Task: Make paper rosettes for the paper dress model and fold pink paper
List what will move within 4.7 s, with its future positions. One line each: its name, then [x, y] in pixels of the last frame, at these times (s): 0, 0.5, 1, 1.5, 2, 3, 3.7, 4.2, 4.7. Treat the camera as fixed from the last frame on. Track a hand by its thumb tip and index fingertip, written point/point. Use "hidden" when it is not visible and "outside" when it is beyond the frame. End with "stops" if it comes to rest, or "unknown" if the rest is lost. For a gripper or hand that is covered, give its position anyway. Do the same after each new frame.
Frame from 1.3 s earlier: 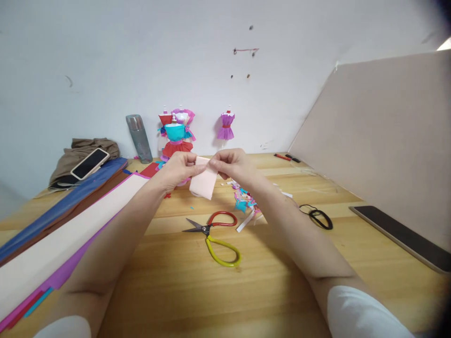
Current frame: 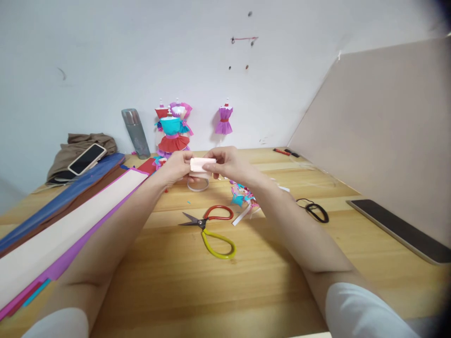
pale pink paper strip: [202, 167] [201, 167] [209, 166] [212, 163] [199, 181] [201, 178] [204, 164] [205, 171] [199, 170]
left hand: [208, 171]/[200, 165] [205, 174]/[203, 170] [210, 178]/[194, 192] [215, 186]/[214, 182] [206, 150]/[202, 155] [213, 155]/[214, 167] [211, 176]/[212, 172] unknown
right hand: [202, 167]/[204, 166] [208, 145]/[214, 156] [216, 140]/[219, 150] [220, 132]/[224, 147] [214, 142]/[208, 178] [212, 149]/[221, 156] [217, 142]/[220, 145] [211, 144]/[217, 157] [196, 169]/[199, 160]

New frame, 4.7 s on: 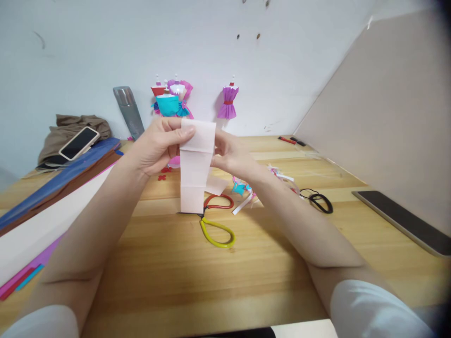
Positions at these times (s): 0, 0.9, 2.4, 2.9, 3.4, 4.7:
pale pink paper strip: [197, 155] [213, 163] [206, 166] stops
left hand: [196, 128]/[201, 134] [211, 142]/[208, 136] [214, 139]/[213, 150] [217, 154]/[214, 154] [218, 149]/[210, 158] [219, 150]/[211, 160]
right hand: [194, 154]/[198, 144] [224, 134]/[219, 134] [213, 130]/[218, 140] [213, 139]/[212, 133] [215, 139]/[213, 130] [216, 134]/[213, 135]

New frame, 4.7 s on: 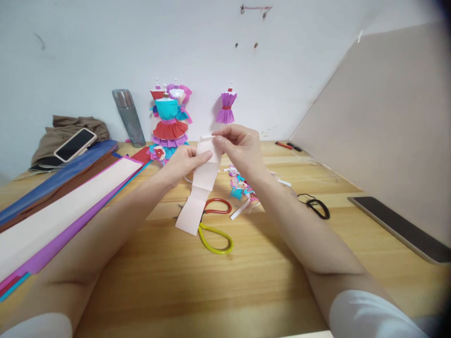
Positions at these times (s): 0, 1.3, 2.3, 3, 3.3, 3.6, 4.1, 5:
pale pink paper strip: [204, 173] [200, 172] [202, 171] [204, 171] [206, 167] [211, 164] [211, 165] [214, 160]
left hand: [217, 155]/[210, 164] [209, 146]/[207, 149] [207, 148]/[205, 161] [211, 168]/[209, 168] [207, 175]/[206, 177] [205, 183]/[202, 185] [204, 184]/[203, 185] [207, 170]/[208, 163]
right hand: [215, 139]/[212, 139] [208, 135]/[214, 145] [209, 140]/[211, 143] [214, 136]/[216, 138] [220, 129]/[223, 133] [227, 126]/[228, 128] [230, 124]/[232, 127] [245, 114]/[247, 121]

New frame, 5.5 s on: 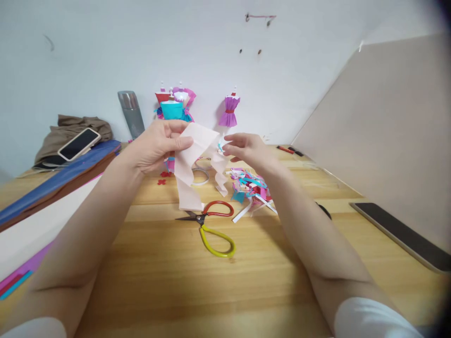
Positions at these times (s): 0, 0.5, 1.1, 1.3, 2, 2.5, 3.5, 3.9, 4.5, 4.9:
pale pink paper strip: [197, 146] [202, 169] [206, 169] [204, 169] [216, 161] [225, 154] [216, 162] [218, 163] [218, 154] [218, 161]
right hand: [221, 148]/[220, 142] [208, 148]/[207, 151] [216, 140]/[217, 144] [213, 146]/[212, 139] [229, 135]/[224, 136] [252, 123]/[248, 122] [238, 125]/[239, 130] [230, 126]/[232, 136] [239, 126]/[234, 133] [249, 129]/[241, 123]

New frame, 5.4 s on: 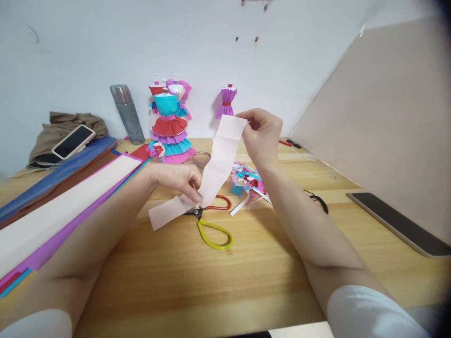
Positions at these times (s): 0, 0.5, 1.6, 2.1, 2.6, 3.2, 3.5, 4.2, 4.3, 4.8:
pale pink paper strip: [216, 171] [202, 159] [199, 178] [194, 176] [199, 177] [195, 171] [207, 164] [219, 158] stops
right hand: [240, 125]/[233, 121] [229, 119]/[226, 125] [209, 142]/[204, 145] [209, 138]/[208, 151] [209, 136]/[214, 146] [207, 134]/[212, 143] [221, 120]/[227, 131] [249, 105]/[257, 119] [250, 105]/[257, 119] [247, 108]/[253, 118]

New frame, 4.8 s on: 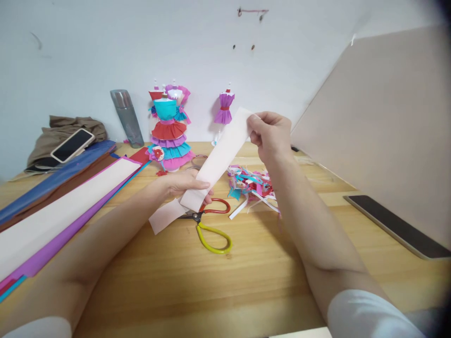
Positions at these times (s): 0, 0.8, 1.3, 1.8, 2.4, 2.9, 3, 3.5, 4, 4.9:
pale pink paper strip: [216, 161] [214, 162] [207, 168] [207, 169] [204, 170] [205, 172] [203, 172] [212, 161] [220, 156] [224, 151]
left hand: [213, 187]/[211, 191] [217, 174]/[215, 176] [207, 148]/[198, 143] [208, 147]/[197, 149] [208, 146]/[198, 149] [209, 145]/[200, 132] [209, 151]/[208, 140] [214, 185]/[219, 185] [218, 186]/[217, 185] [204, 180]/[201, 184]
right hand: [245, 113]/[251, 123] [250, 102]/[254, 126] [218, 125]/[225, 146] [217, 128]/[222, 141] [207, 146]/[211, 146] [207, 143]/[214, 144] [207, 143]/[214, 143] [232, 120]/[238, 127] [251, 110]/[256, 116] [275, 104]/[282, 109]

